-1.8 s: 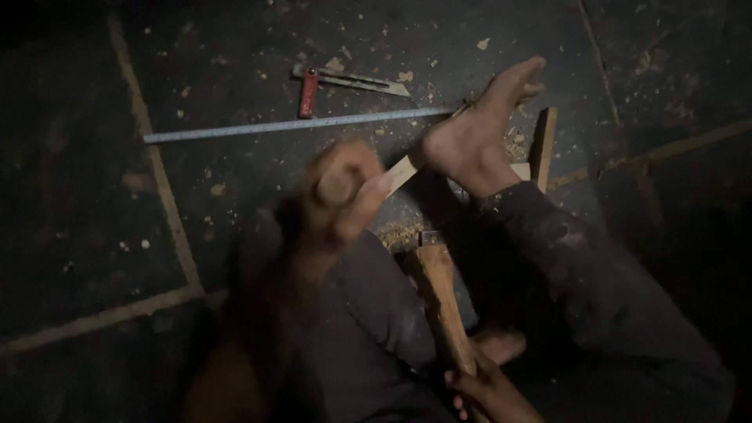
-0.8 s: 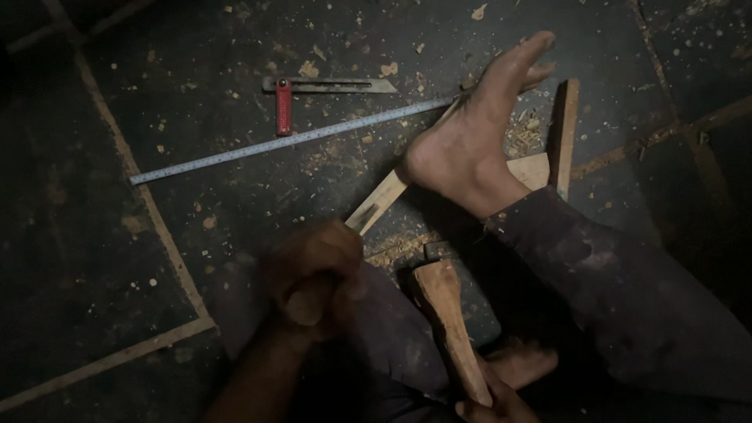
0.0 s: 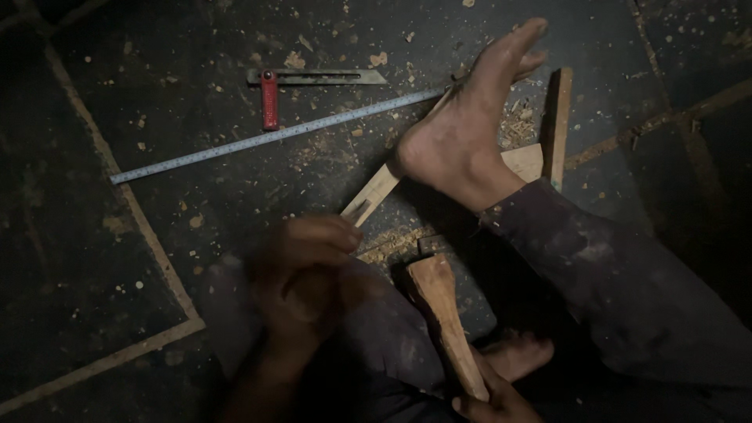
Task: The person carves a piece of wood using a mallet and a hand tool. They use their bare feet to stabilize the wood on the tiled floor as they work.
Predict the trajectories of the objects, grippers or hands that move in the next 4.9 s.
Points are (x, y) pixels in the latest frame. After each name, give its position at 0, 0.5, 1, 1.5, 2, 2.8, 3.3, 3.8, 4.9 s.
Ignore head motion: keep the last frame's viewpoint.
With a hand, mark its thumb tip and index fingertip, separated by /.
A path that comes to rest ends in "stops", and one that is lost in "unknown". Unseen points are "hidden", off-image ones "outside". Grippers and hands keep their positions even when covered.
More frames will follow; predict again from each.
wooden mallet: (447, 317) (447, 319) (443, 321) (445, 320) (445, 321) (456, 314) (496, 271) (403, 217) (415, 213)
wooden-handled chisel: (315, 282) (294, 297) (295, 297) (299, 296) (298, 303) (339, 303) (326, 254) hidden hidden
left hand: (374, 289)/(341, 262) (336, 283)/(332, 270) (328, 275)/(331, 274) (319, 283)/(331, 274) (328, 287)/(335, 279) (377, 278)/(368, 287) (367, 230)/(353, 241) (398, 188)/(379, 185) (426, 169)/(400, 154)
right hand: (419, 108)/(527, 50) (418, 96)/(513, 56) (418, 96)/(515, 53) (456, 398)/(463, 345) (457, 402)/(464, 352) (465, 396)/(466, 350) (501, 368)/(499, 315) (545, 287)/(497, 235) (486, 343)/(599, 270)

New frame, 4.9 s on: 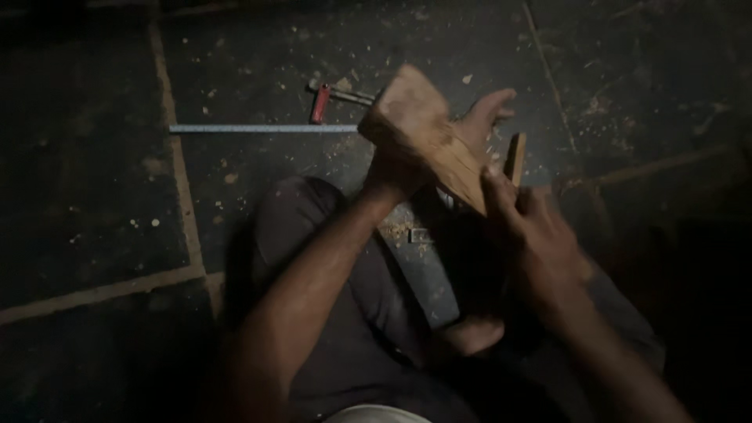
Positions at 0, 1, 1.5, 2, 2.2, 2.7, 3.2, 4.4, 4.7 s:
wooden mallet: (447, 159) (647, 237) (447, 276) (437, 292) (439, 296) (443, 295) (446, 297) (524, 257) (557, 156)
wooden-handled chisel: hidden (424, 140) (464, 116) (488, 95) (443, 85) (413, 117) (415, 111) (443, 122) (448, 135)
left hand: (443, 149)/(430, 133) (451, 147)/(438, 132) (491, 121)/(472, 114) (523, 105)/(508, 83) (473, 97)/(448, 58) (457, 125)/(430, 116) (458, 122)/(432, 109) (479, 126)/(454, 126) (477, 138)/(460, 132)
right hand: (488, 252)/(560, 199) (435, 154)/(497, 96) (454, 334)/(460, 314) (435, 346)/(445, 330) (437, 344)/(449, 324) (441, 344)/(452, 314) (442, 343)/(453, 318) (498, 341)/(511, 313) (530, 260)/(552, 222)

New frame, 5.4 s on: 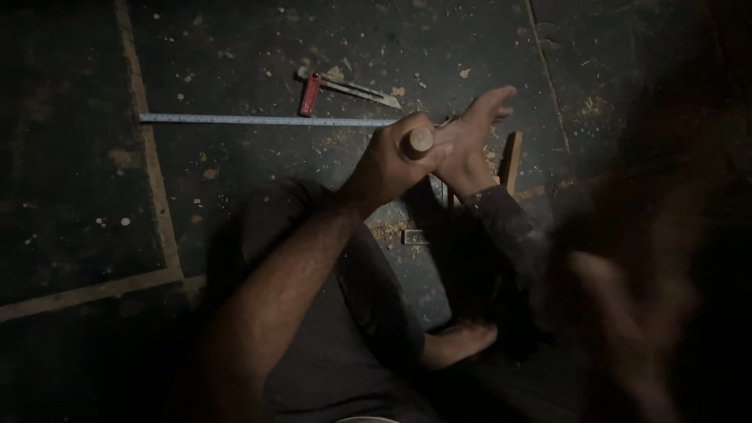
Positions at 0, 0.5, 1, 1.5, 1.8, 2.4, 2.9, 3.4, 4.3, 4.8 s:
wooden mallet: (664, 211) (698, 205) (506, 128) (446, 157) (687, 245) (428, 287) (405, 308) (411, 312) (467, 264) (459, 151)
wooden-handled chisel: (415, 146) (405, 157) (424, 131) (407, 146) (396, 156) (435, 123) (389, 153) (356, 111) (407, 152) (402, 165)
left hand: (448, 153)/(427, 147) (438, 157)/(421, 149) (445, 142)/(433, 137) (432, 147)/(417, 136) (428, 161)/(411, 155) (457, 134)/(445, 119) (425, 141)/(407, 152) (399, 100)/(374, 94) (435, 147)/(415, 143) (415, 161)/(418, 156)
right hand: (525, 217)/(573, 154) (436, 158)/(516, 105) (500, 252)/(530, 191) (457, 224)/(500, 172) (500, 195)/(547, 136) (437, 345)/(445, 319) (423, 367)/(422, 338) (412, 361)/(426, 335) (473, 350)/(473, 330) (492, 264)/(530, 192)

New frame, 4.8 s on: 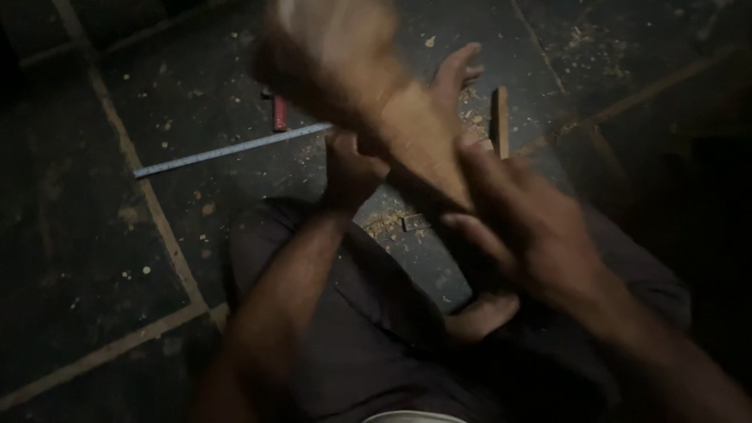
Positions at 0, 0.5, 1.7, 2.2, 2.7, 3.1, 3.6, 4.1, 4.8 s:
wooden mallet: (394, 118) (404, 105) (517, 174) (544, 166) (611, 154) (578, 177) (500, 150) (561, 150) (514, 194)
wooden-handled chisel: (369, 146) (368, 135) (406, 79) (338, 106) (385, 126) (369, 137) (370, 155) (412, 106) (336, 122)
left hand: (382, 139)/(382, 133) (395, 136)/(376, 142) (429, 93)/(422, 55) (376, 92)/(357, 96) (422, 124)/(399, 121) (405, 131)/(386, 136) (401, 142)/(394, 143) (435, 107)/(427, 106) (378, 110)/(363, 122)
right hand: (460, 223)/(468, 141) (451, 213)/(461, 133) (514, 236)/(528, 196) (529, 242)/(553, 203) (552, 248)/(607, 178) (514, 239)/(554, 163) (501, 230)/(523, 183) (543, 239)/(572, 193) (516, 264)/(533, 223)

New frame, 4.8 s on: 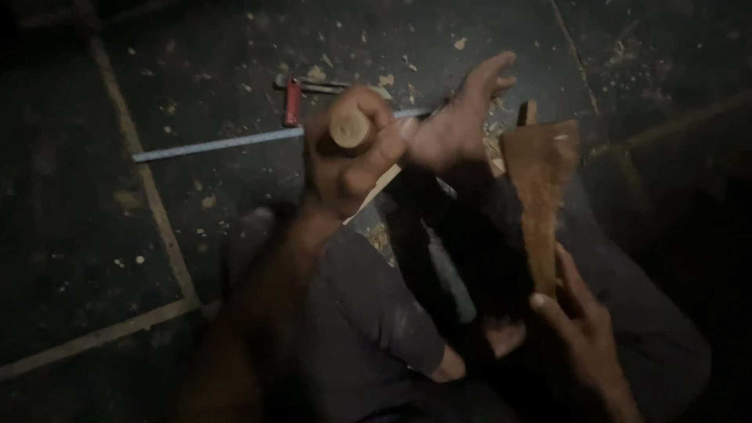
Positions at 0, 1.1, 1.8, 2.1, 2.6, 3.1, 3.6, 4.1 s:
wooden mallet: (539, 211) (433, 172) (680, 244) (466, 163) (435, 278) (484, 251) (558, 222) (581, 181)
wooden-handled chisel: (354, 136) hidden (374, 154) (376, 147) (372, 163) (307, 134) (319, 127) (374, 164)
left hand: (404, 127)/(385, 137) (416, 158)/(406, 156) (410, 156)/(388, 158) (406, 152)/(392, 151) (408, 162)/(390, 168) (348, 112)/(327, 120) (355, 110)/(334, 120) (406, 151)/(381, 153)
right hand: (533, 290)/(556, 244) (479, 275)/(497, 194) (472, 239)/(491, 166) (482, 258)/(506, 192) (452, 330)/(461, 306) (492, 318)/(502, 290) (543, 310)/(537, 271) (525, 311)/(561, 235)

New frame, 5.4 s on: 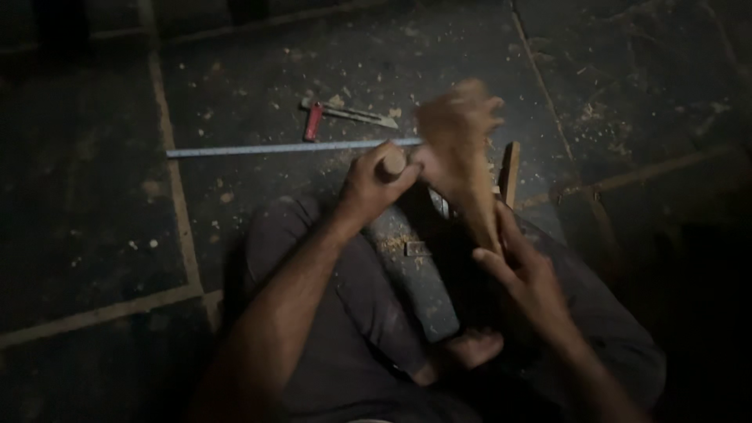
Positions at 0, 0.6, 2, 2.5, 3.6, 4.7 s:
wooden mallet: (470, 176) (527, 211) (439, 198) (501, 191) (530, 217) (635, 248)
wooden-handled chisel: (391, 168) (468, 124) hidden (410, 155) (367, 139) (390, 174)
left hand: (415, 168)/(408, 161) (490, 143)/(484, 123) (420, 175)/(410, 154) (433, 158)/(421, 159) (402, 134)/(383, 144) (422, 178)/(407, 178)
right hand: (479, 250)/(502, 201) (520, 276)/(536, 244) (479, 297)/(492, 232) (502, 265)/(526, 223) (524, 291)/(546, 255) (426, 165)/(484, 121)

